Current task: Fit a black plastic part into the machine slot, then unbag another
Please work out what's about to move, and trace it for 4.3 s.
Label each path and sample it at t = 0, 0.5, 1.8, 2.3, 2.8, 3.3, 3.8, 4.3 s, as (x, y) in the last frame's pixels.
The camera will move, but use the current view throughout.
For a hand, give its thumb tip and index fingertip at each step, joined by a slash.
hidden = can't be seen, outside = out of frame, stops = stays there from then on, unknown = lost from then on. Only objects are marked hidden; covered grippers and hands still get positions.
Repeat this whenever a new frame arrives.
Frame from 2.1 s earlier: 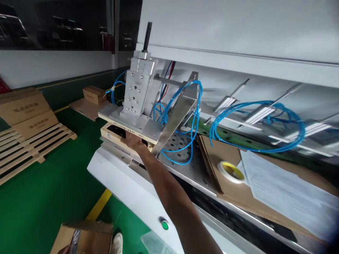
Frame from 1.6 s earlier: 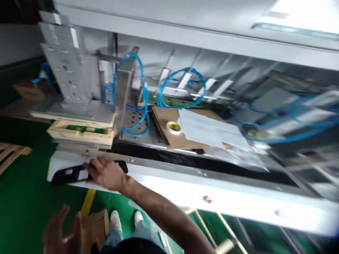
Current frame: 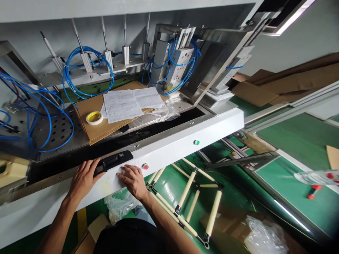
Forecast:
black plastic panel: (112, 161) (106, 164) (106, 163) (105, 164) (107, 167) (106, 166) (108, 165) (109, 167)
left hand: (103, 171)/(100, 158) (69, 189)/(64, 188) (78, 175)/(80, 174) (78, 172)/(81, 171) (76, 181)/(73, 173) (96, 176)/(99, 167) (99, 172)/(96, 163) (99, 174)/(100, 162)
right hand: (122, 178)/(116, 172) (123, 175)/(116, 171) (132, 154)/(129, 149) (102, 176)/(99, 159) (104, 175)/(101, 160) (105, 177)/(100, 162) (107, 165)/(106, 161) (109, 164)/(110, 157)

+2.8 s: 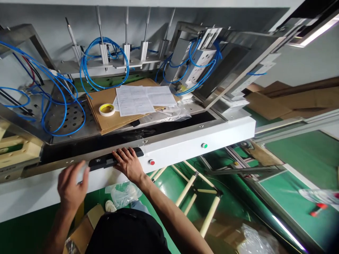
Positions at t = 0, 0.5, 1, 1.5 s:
left hand: (88, 166)/(86, 159) (106, 166)/(109, 157) (109, 162)/(107, 153) (108, 164)/(110, 153)
right hand: (113, 165)/(112, 151) (114, 167)/(111, 152) (117, 156)/(116, 152) (120, 156)/(120, 149)

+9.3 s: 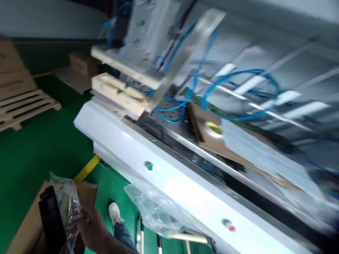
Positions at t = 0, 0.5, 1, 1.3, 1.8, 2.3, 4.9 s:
black plastic panel: hidden (169, 192) (192, 171) (196, 161) (195, 153) (197, 146) (124, 89)
small clear plastic bag: (68, 205) (193, 197) (213, 181) (213, 181) (213, 181) hidden hidden
right hand: (72, 218)/(72, 221) (222, 214)/(191, 205) (239, 228)/(223, 218) (227, 230)/(210, 218) (211, 211)/(225, 202) (230, 220)/(236, 209) (126, 100)/(132, 93)

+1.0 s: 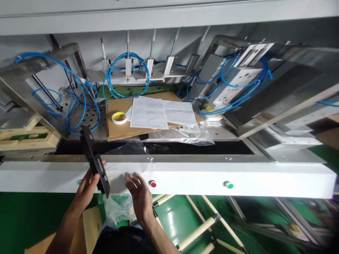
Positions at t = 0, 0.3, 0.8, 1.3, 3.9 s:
black plastic panel: (95, 162) (104, 149) (102, 144) (99, 139) (30, 128)
left hand: (98, 171)/(101, 164) (104, 158)/(107, 152) (100, 155)/(104, 150) (99, 150)/(103, 148) unknown
right hand: (139, 176)/(136, 174) (135, 182)/(130, 180) (125, 176)/(133, 163) (138, 173)/(141, 162) (37, 136)/(41, 126)

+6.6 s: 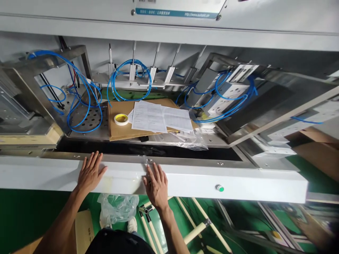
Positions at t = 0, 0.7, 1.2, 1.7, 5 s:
left hand: (104, 166)/(101, 154) (97, 174)/(93, 158) (70, 187)/(67, 174) (71, 244)/(71, 244) outside
right hand: (146, 176)/(147, 164) (138, 175)/(140, 161) (138, 171)/(143, 159) (86, 212)/(81, 212) outside

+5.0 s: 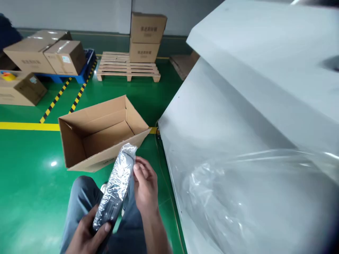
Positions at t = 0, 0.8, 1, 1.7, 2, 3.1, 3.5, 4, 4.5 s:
black part in clear bag: (115, 189) (102, 231) (109, 232) (123, 227) (113, 231) (115, 216) (115, 210) (111, 204) (114, 196)
left hand: (111, 220)/(112, 210) outside outside/(106, 240) outside/(108, 249) outside/(104, 250) (99, 247)/(104, 236) (100, 237)/(98, 237) (100, 227)/(102, 229) (101, 216)/(104, 218)
right hand: (135, 162)/(132, 156) (141, 203)/(135, 199) (139, 208)/(136, 191) (156, 198)/(148, 192) (158, 203)/(150, 200) (140, 209)/(136, 206) (142, 212)/(138, 211) (131, 218)/(136, 192) (123, 223)/(121, 222)

